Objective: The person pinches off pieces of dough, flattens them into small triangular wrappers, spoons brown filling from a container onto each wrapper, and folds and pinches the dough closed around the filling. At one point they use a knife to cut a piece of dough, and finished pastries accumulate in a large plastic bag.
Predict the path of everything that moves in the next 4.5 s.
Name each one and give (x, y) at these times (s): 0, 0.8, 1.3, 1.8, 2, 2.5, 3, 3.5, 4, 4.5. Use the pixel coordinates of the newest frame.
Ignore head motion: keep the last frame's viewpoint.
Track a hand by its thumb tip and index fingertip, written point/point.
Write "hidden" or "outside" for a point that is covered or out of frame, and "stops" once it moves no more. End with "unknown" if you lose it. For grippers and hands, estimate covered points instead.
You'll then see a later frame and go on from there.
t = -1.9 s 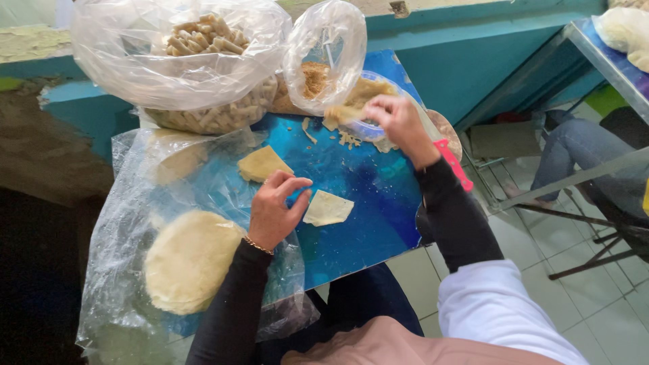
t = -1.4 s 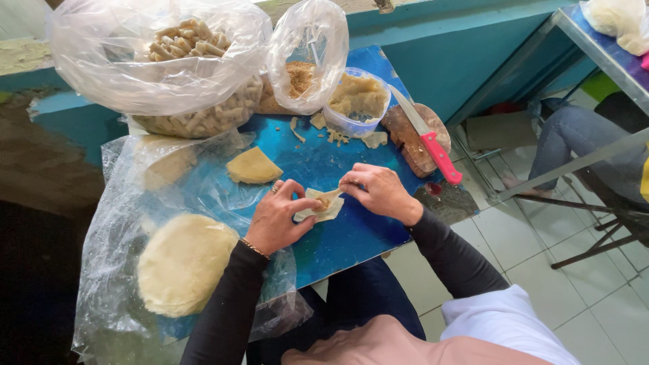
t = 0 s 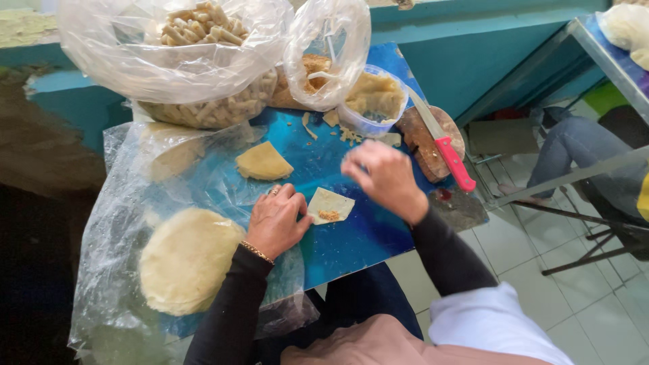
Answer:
thin triangular dough wrapper: (331, 207) (331, 210) (325, 201) (324, 204) (323, 200) (322, 199) (320, 201) (314, 176) (307, 148) hidden
left hand: (309, 220)/(299, 215) (325, 227)/(323, 212) (325, 216)/(321, 213) (319, 206)/(314, 203) (319, 216)/(316, 208) (320, 213)/(317, 209) (318, 207)/(312, 208) (297, 191)/(300, 178) (239, 174)/(240, 162) (229, 175)/(227, 158)
right hand: (346, 167)/(351, 166) (342, 225)/(343, 208) (333, 213)/(335, 208) (331, 224)/(331, 212) (327, 211)/(329, 205) (327, 215)/(330, 207) (326, 213)/(326, 205) (315, 231)/(313, 195) (307, 155)/(304, 147) (259, 174)/(259, 156)

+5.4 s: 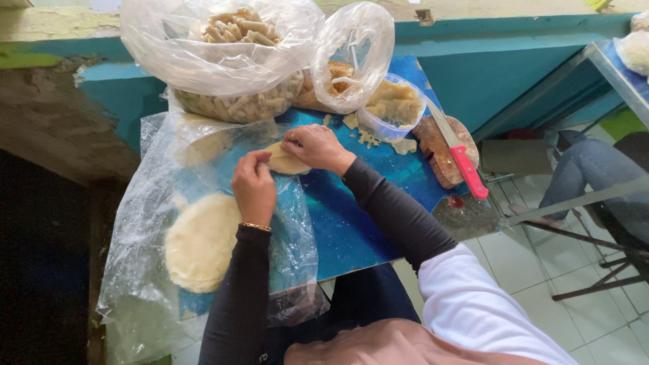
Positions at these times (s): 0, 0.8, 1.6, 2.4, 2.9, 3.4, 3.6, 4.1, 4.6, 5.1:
thin triangular dough wrapper: (287, 158) (337, 156) (359, 207) (360, 205) (360, 207) (359, 206) (355, 208) (356, 206) stops
left hand: (260, 162)/(266, 153) (294, 172)/(294, 155) (343, 222)/(345, 220) (343, 223)/(342, 221) stops
right hand: (284, 146)/(287, 144) (345, 151)/(336, 146) (382, 231)/(366, 218) (416, 134)/(413, 123) (422, 131)/(413, 125) (381, 196)/(363, 178) (357, 217)/(347, 192) (363, 212)/(354, 191) (362, 225)/(353, 201) (344, 79)/(358, 72)

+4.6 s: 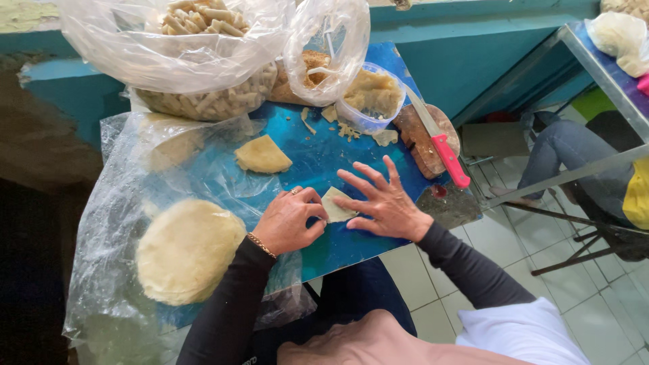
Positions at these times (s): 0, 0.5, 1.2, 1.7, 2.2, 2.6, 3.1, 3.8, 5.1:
small white plastic spoon: (318, 70) (317, 68) (343, 64) (353, 190) (355, 201) (354, 200) (355, 199) (351, 96) (323, 81)
left hand: (321, 224)/(321, 223) (323, 221)/(321, 220) (316, 207)/(316, 205) (329, 211)/(334, 197) (334, 227)/(344, 212) (333, 227)/(342, 213) (333, 224)/(339, 214) (321, 215)/(312, 207) (332, 230)/(331, 217)
right hand: (345, 226)/(334, 201) (319, 71)/(333, 63) (352, 52)/(353, 56) (369, 182)/(365, 181) (368, 197)/(367, 193) (368, 196)/(368, 192) (369, 194)/(369, 189) (377, 95)/(373, 97) (350, 230)/(352, 212)

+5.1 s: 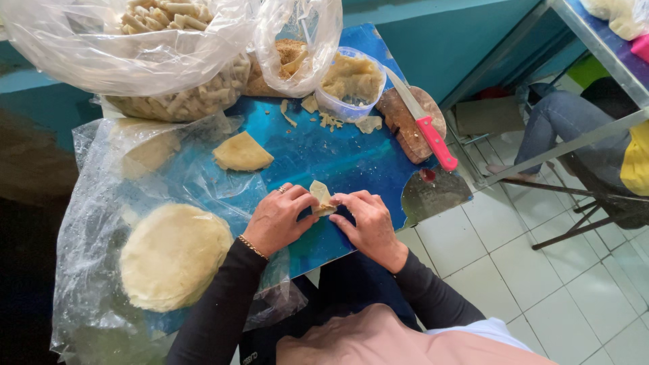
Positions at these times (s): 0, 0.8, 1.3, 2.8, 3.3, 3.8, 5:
thin triangular dough wrapper: (321, 200) (319, 192) (321, 190) (321, 188) (309, 171) (297, 155) hidden
left hand: (316, 219)/(313, 207) (315, 203)/(315, 200) (321, 204)/(315, 197) (314, 196)/(313, 193) (297, 179)/(301, 170) (253, 166)/(263, 156) (204, 160)/(206, 146)
right hand: (334, 218)/(334, 199) (325, 196)/(327, 191) (326, 200)/(325, 195) (326, 200)/(325, 188) (313, 216)/(311, 181) (286, 171)/(289, 121) (251, 151)/(249, 145)

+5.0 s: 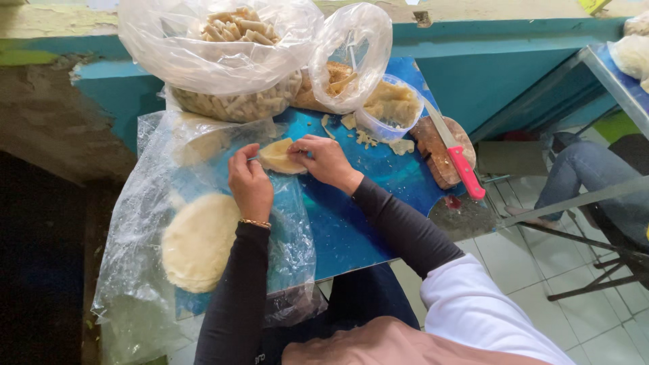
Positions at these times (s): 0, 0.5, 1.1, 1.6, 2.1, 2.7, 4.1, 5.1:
thin triangular dough wrapper: (282, 154) (341, 129) (352, 203) (354, 200) (357, 206) (365, 210) (358, 206) (343, 202)
knife with red handle: (454, 148) (454, 148) (454, 148) (454, 148) (451, 146) (421, 190) (385, 205) (373, 235)
left hand: (252, 159)/(256, 147) (285, 172)/(286, 163) (337, 213)/(337, 210) (339, 202)/(342, 190) (346, 201)/(343, 191) (354, 217)/(353, 210) (346, 201)/(355, 195) (339, 193)/(343, 182)
right hand: (293, 157)/(293, 151) (343, 128)/(338, 127) (377, 218)/(362, 206) (372, 179)/(367, 170) (444, 156)/(457, 141) (440, 198)/(430, 187) (369, 215)/(374, 206) (375, 233)/(371, 248)

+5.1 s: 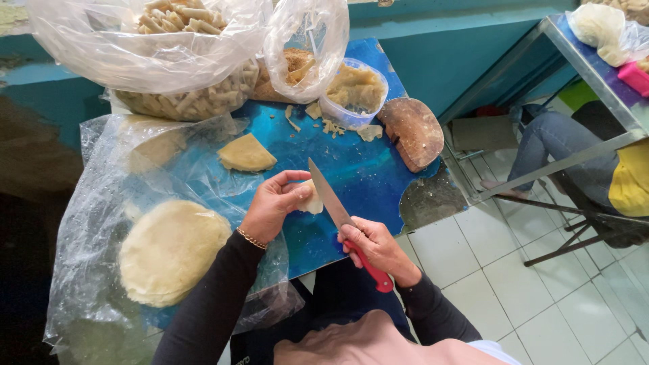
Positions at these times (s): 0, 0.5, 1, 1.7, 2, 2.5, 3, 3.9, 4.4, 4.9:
knife with red handle: (347, 227) (348, 230) (348, 232) (342, 223) (337, 220) (330, 215) (330, 207) (326, 207) (328, 197) (337, 193)
right hand: (347, 227)/(344, 241) (346, 230)/(346, 245) (347, 231)/(346, 247) (339, 223)/(339, 238) (335, 219)/(335, 234) (327, 213)/(327, 228) (327, 206)/(326, 222) (324, 205)/(322, 220) (314, 201)/(322, 186) (318, 194)/(318, 189)

